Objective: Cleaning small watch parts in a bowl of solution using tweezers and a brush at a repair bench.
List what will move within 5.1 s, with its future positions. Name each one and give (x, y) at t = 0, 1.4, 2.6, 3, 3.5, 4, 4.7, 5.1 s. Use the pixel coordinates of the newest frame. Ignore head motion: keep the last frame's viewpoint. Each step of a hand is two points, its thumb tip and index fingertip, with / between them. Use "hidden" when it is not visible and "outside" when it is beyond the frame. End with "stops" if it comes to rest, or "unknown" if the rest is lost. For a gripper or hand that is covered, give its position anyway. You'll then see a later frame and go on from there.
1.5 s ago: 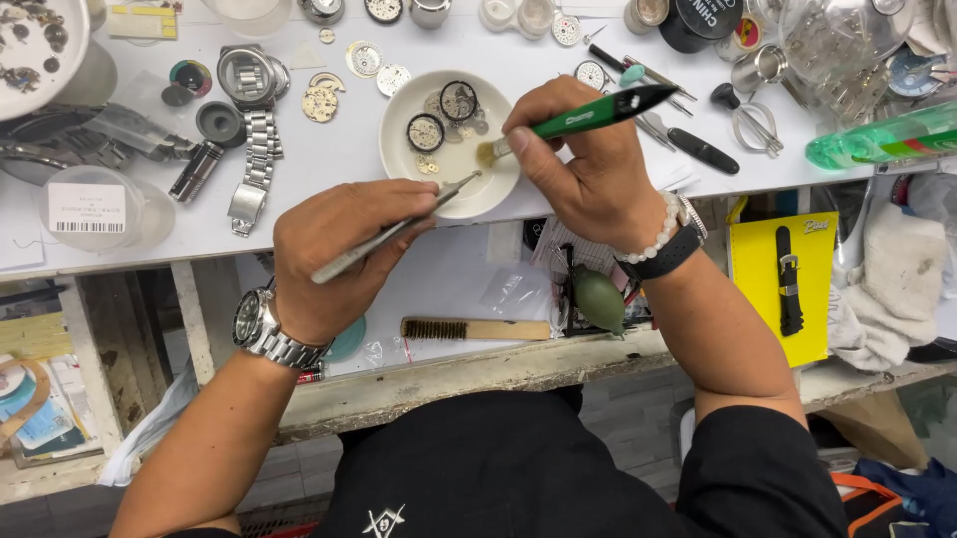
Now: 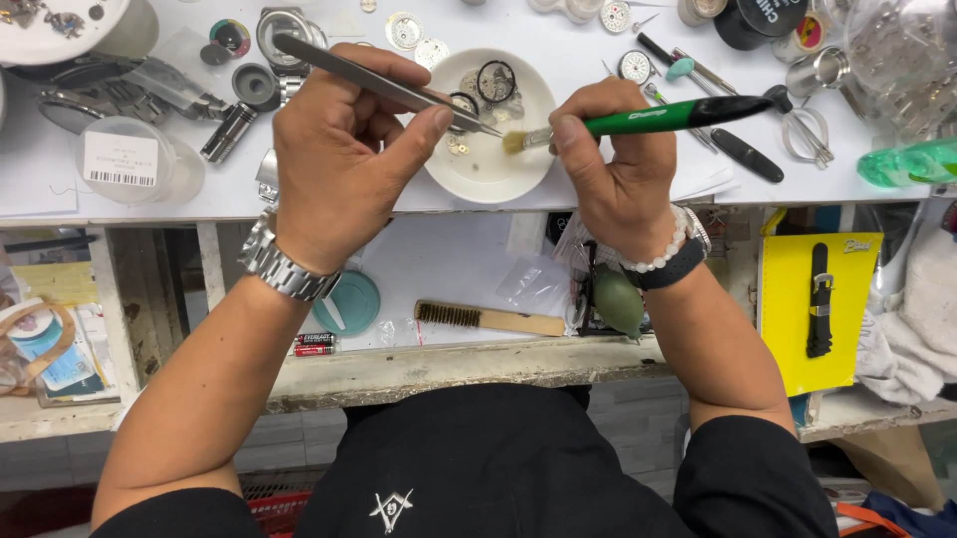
steel tweezers: (389, 88) (393, 175) (396, 178) (395, 178) (397, 179) (393, 178) (399, 172) (404, 192)
green-handled brush: (640, 121) (610, 128) (608, 126) (612, 124) (607, 130) (670, 131) (622, 134) (695, 106)
tiny metal watch part: (504, 138) (493, 157) (491, 157) (492, 155) (491, 156) (502, 153) (499, 151) (511, 155)
left hand: (444, 107)/(416, 82) (438, 173)/(428, 157) (438, 174)/(426, 161) (439, 172)/(427, 158) (439, 174)/(427, 158) (434, 181)/(412, 160) (442, 167)/(426, 151) (442, 188)/(430, 164)
right hand: (565, 119)/(562, 121) (542, 126)/(532, 123) (540, 130)/(529, 131) (544, 123)/(533, 122) (538, 133)/(530, 140) (602, 119)/(588, 119) (559, 128)/(546, 131) (637, 96)/(610, 99)

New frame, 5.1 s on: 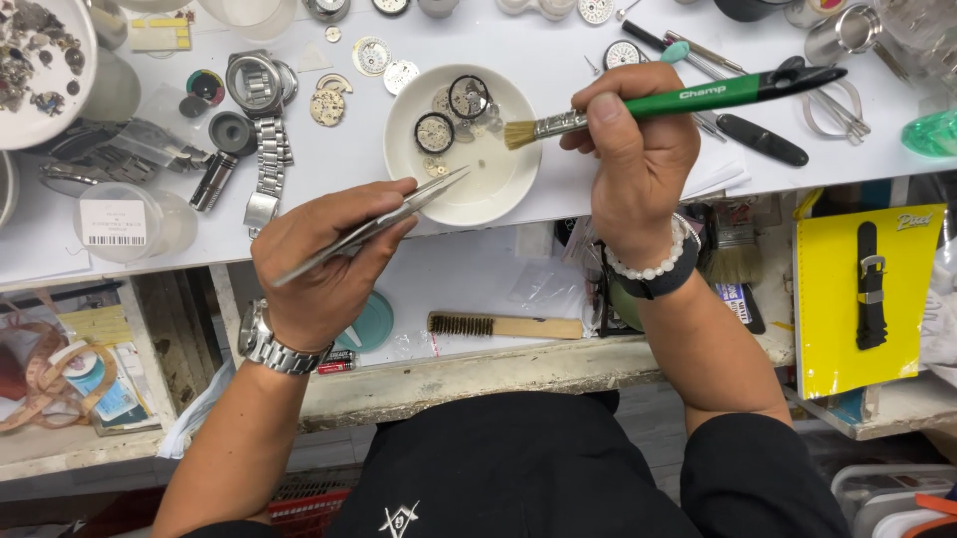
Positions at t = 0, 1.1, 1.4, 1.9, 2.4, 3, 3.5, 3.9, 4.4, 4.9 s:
steel tweezers: (371, 227) (388, 225) (392, 229) (409, 244) (360, 146) (356, 135) (336, 207) (328, 222) (327, 218) (361, 220)
green-handled brush: (676, 102) (669, 108) (667, 111) (669, 110) (597, 188) (589, 170) (633, 143) (627, 146) (633, 148) (640, 142)
left hand: (412, 217)/(393, 196) (434, 216)/(415, 197) (431, 215)/(427, 207) (431, 225)/(443, 227) (412, 152)/(390, 149) (409, 146)/(388, 145) (389, 200)/(363, 176) (377, 209)/(358, 191) (382, 204)/(364, 186) (408, 216)/(390, 192)
right hand: (608, 100)/(583, 102) (596, 107)/(574, 111) (594, 108)/(574, 111) (592, 109)/(573, 114) (529, 170)/(526, 184) (524, 155)/(522, 160) (562, 128)/(556, 138) (552, 134)/(550, 139) (556, 134)/(554, 139) (567, 128)/(557, 135)

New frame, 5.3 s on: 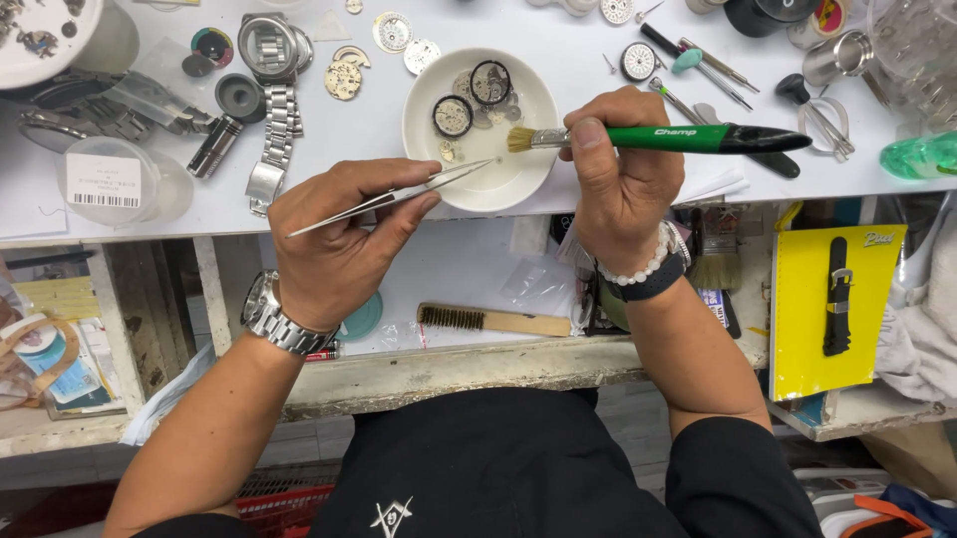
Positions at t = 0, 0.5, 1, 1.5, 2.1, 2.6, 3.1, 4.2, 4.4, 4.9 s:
green-handled brush: (659, 138) (650, 114) (567, 100) (566, 103) (566, 110) (562, 101) (554, 112) (691, 94) (665, 114) (587, 123)
tiny metal watch part: (498, 160) (495, 160) (486, 164) (472, 170) (476, 172) (486, 166) (494, 164) (500, 160) (503, 159) (495, 163)
right hand: (589, 122)/(578, 127) (560, 115)/(557, 118) (503, 116)/(513, 113) (500, 137)/(501, 133) (496, 136)/(495, 123) (502, 123)/(506, 123) (508, 121)/(512, 112) (611, 95)/(601, 103) (580, 114)/(572, 117) (517, 135)/(517, 135)

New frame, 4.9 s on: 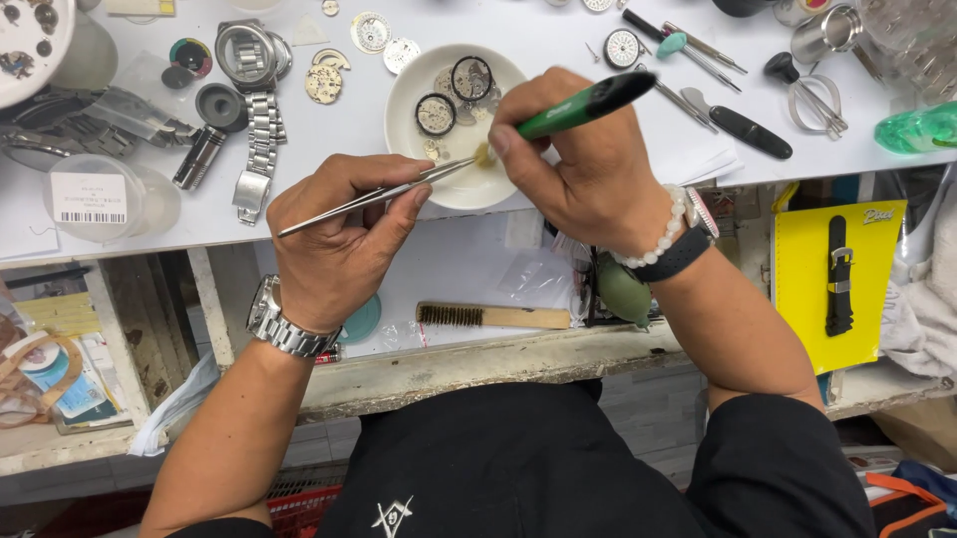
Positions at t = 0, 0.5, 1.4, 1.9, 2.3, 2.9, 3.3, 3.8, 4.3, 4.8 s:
steel tweezers: (378, 196) (436, 246) (415, 192) (329, 208) (320, 168) (311, 142) (318, 158) (349, 105) (311, 131) (280, 169)
green-handled brush: (568, 114) (621, 68) (659, 48) (615, 115) (563, 152) (575, 167) (557, 155) (539, 173) (569, 157) (519, 135)
black-rimmed watch movement: (435, 115) (435, 115) (435, 115) (435, 115) (435, 115) (446, 103) (429, 92) (453, 76) (452, 88) (452, 88)
black-rimmed watch movement: (471, 78) (471, 78) (471, 78) (471, 78) (471, 78) (486, 100) (474, 109) stops
left hand: (422, 184)/(413, 169) (444, 227)/(453, 226) (451, 184)/(446, 164) (379, 196)/(355, 176) (367, 155)/(345, 136) (366, 125)/(337, 103) (366, 144)/(344, 129) (398, 96)/(381, 83) (362, 121)/(338, 108) (337, 150)/(311, 130)
right hand: (498, 129)/(499, 129) (546, 87)/(547, 94) (567, 54)/(564, 66) (535, 107)/(535, 103) (494, 140)/(492, 124) (505, 151)/(499, 138) (492, 137)/(494, 123) (478, 154)/(478, 127) (501, 142)/(497, 139) (457, 129)/(453, 108)

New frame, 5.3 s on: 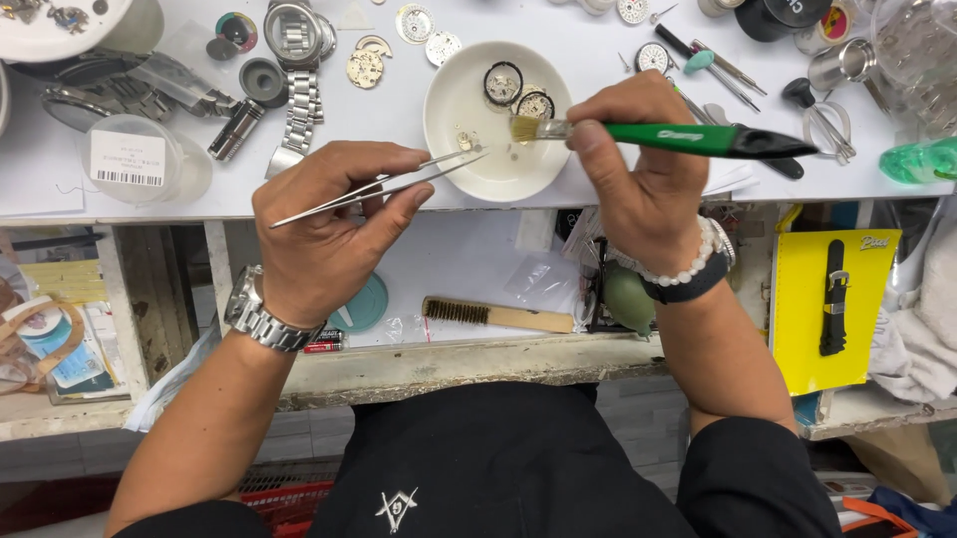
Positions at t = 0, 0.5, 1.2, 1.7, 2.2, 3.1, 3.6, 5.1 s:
steel tweezers: (380, 187) (409, 181) (396, 197) (409, 178) (412, 191) stops
green-handled brush: (665, 138) (657, 124) (573, 109) (647, 84) (706, 105) (606, 107) (603, 125) (620, 98)
left hand: (428, 184)/(410, 159) (453, 182)/(437, 155) (439, 188)/(429, 171) (448, 170)/(435, 153) (454, 194)/(441, 169) stops
right hand: (583, 120)/(579, 116) (586, 112)/(580, 119) (507, 129)/(508, 125) (557, 83)/(557, 87) (618, 103)/(612, 108) (537, 115)/(542, 116) (532, 137)/(529, 140) (540, 129)/(535, 110)

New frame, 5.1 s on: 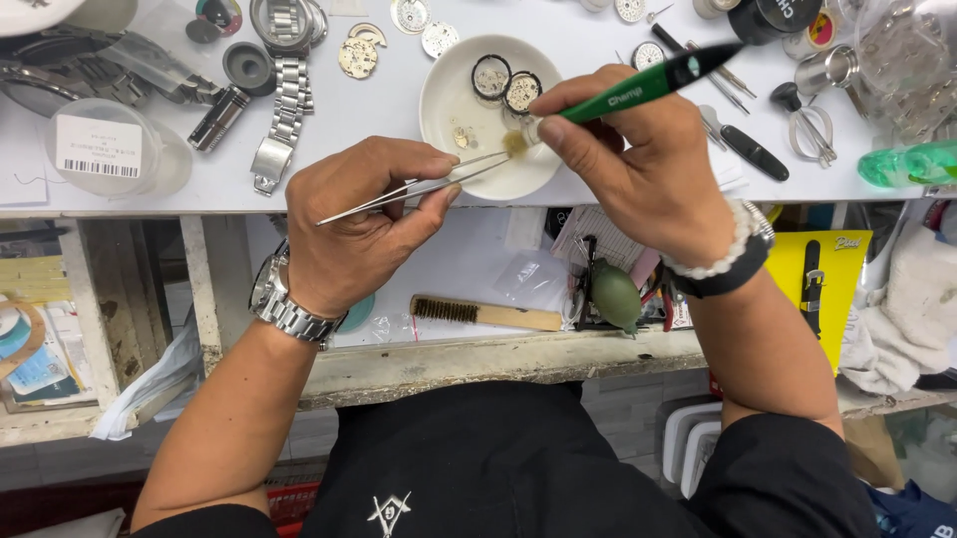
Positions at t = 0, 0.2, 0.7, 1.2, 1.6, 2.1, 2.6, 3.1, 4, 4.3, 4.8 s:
green-handled brush: (625, 96) (605, 132) (645, 104) (613, 101) (598, 116) (645, 94) (624, 101) (605, 106) (695, 72) (606, 103) (604, 95)
right hand: (544, 126)/(538, 106) (535, 144)/(527, 131) (563, 115)/(548, 110) (542, 120)/(536, 127) (527, 133)/(527, 135) (550, 117)/(551, 119) (534, 121)/(540, 120) (520, 126)/(530, 124) (594, 90)/(592, 101) (530, 123)/(531, 126) (531, 108)/(540, 111)

